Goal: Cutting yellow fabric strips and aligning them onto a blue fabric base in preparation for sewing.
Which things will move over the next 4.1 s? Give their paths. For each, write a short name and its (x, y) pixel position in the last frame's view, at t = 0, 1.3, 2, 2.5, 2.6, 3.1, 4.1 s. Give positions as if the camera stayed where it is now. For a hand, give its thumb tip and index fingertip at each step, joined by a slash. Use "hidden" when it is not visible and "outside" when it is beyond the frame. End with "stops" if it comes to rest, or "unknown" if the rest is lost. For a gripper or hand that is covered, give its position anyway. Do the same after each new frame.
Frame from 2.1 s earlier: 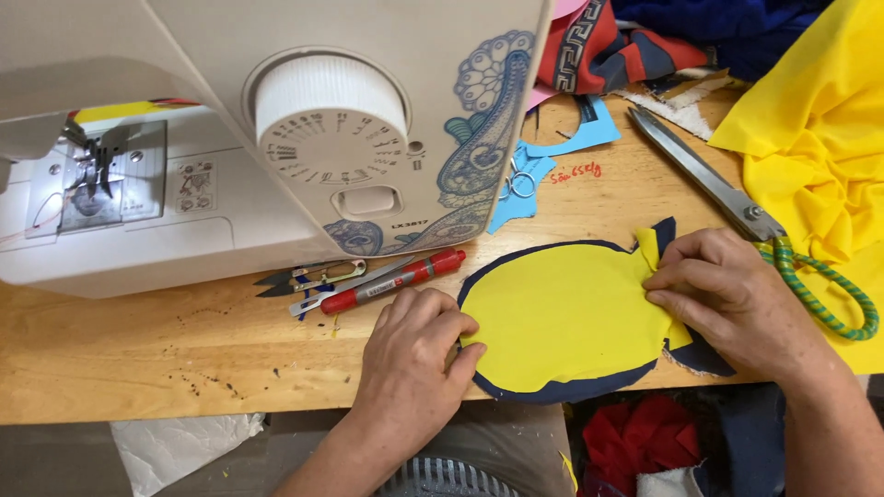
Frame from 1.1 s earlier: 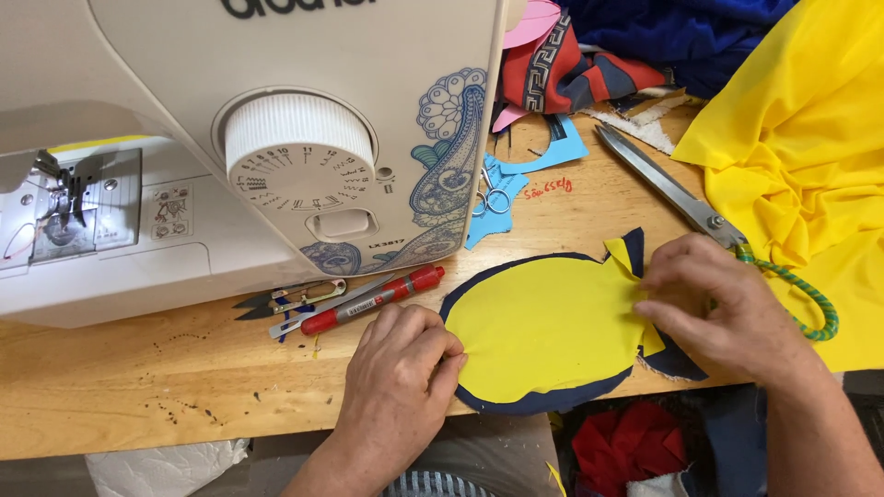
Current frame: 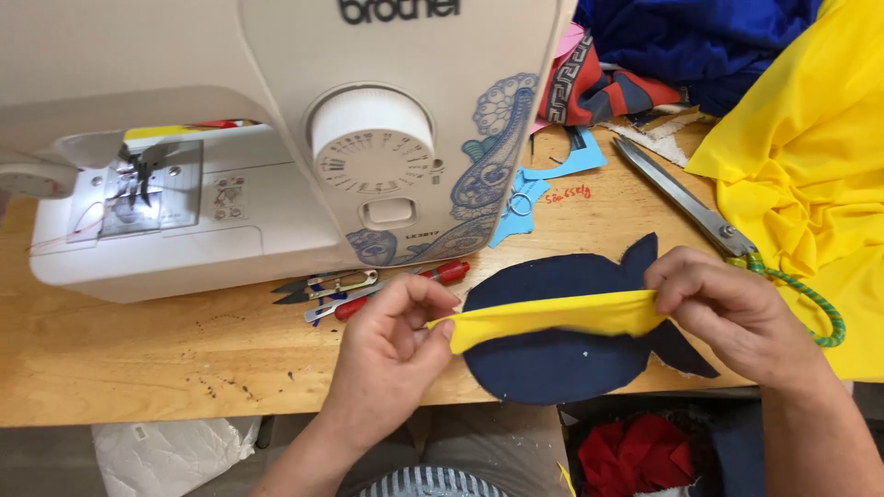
yellow fish-shaped fabric piece: (550, 315) (79, 363) (54, 377) (127, 379) (130, 377) (117, 375) (135, 368)
left hand: (454, 328)/(454, 312) outside outside (1, 358)/(18, 347) (5, 359)/(26, 344) outside (72, 362)/(68, 331)
right hand: (670, 299)/(668, 308) (144, 406)/(136, 395) (183, 390)/(178, 393) (232, 350)/(237, 377) (224, 360)/(241, 370) (258, 356)/(254, 335) (214, 341)/(227, 317)

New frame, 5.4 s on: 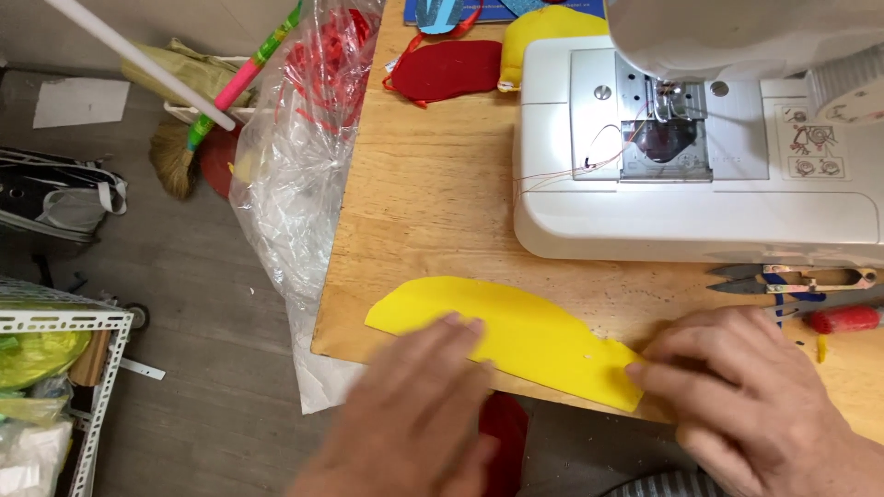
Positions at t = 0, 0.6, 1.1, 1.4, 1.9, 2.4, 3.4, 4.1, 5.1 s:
yellow fish-shaped fabric piece: (511, 333) (501, 311) (497, 313) (497, 310) (496, 310) (496, 310) (496, 316) (504, 326) (507, 337)
left hand: (469, 427)/(490, 368) (568, 445)/(565, 357) (568, 455)/(580, 376) (571, 448)/(575, 374) (563, 451)/(576, 376) (564, 447)/(566, 366) (563, 447)/(565, 367) (488, 402)/(495, 369) (491, 414)/(472, 356)
right hand: (668, 417)/(624, 379) (662, 393)/(665, 374) (637, 372)/(652, 331) (634, 394)/(649, 382) (622, 377)/(654, 386) (633, 382)/(629, 365) (658, 356)/(685, 352) (612, 400)/(603, 363) (603, 417)/(594, 373)

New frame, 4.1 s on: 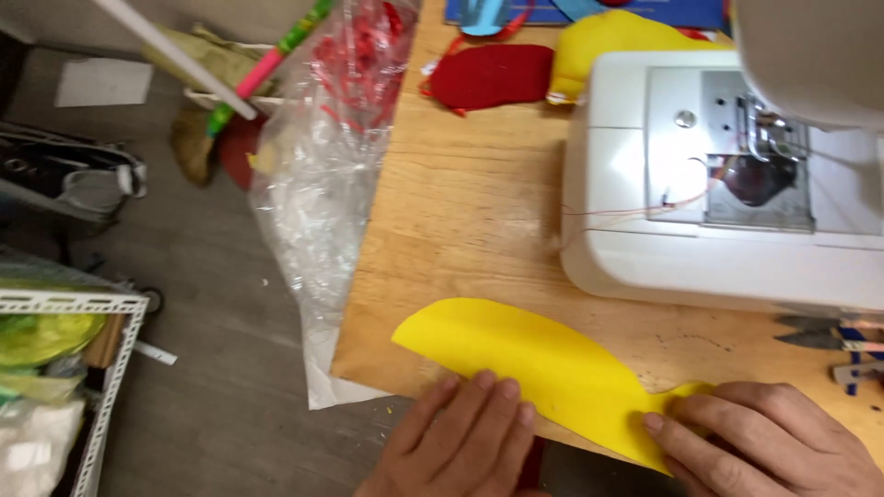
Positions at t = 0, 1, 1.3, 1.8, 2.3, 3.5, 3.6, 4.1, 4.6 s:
yellow fish-shaped fabric piece: (541, 366) (547, 383) (511, 371) (478, 338) (453, 285) (456, 281) (457, 279) stops
left hand: (524, 455)/(532, 417) (530, 475)/(510, 405) (516, 449)/(486, 376) (441, 375)/(461, 322) (433, 295)/(429, 243) (481, 412)/(469, 403) (494, 409)/(481, 399) (489, 394)/(482, 393) (465, 436)/(473, 377)
right hand: (660, 459)/(651, 417) (650, 479)/(642, 429) outside/(623, 451) outside/(634, 453) outside/(546, 475) (535, 487)/(541, 457) (535, 487)/(542, 456) (548, 485)/(534, 455) (519, 486)/(502, 429)

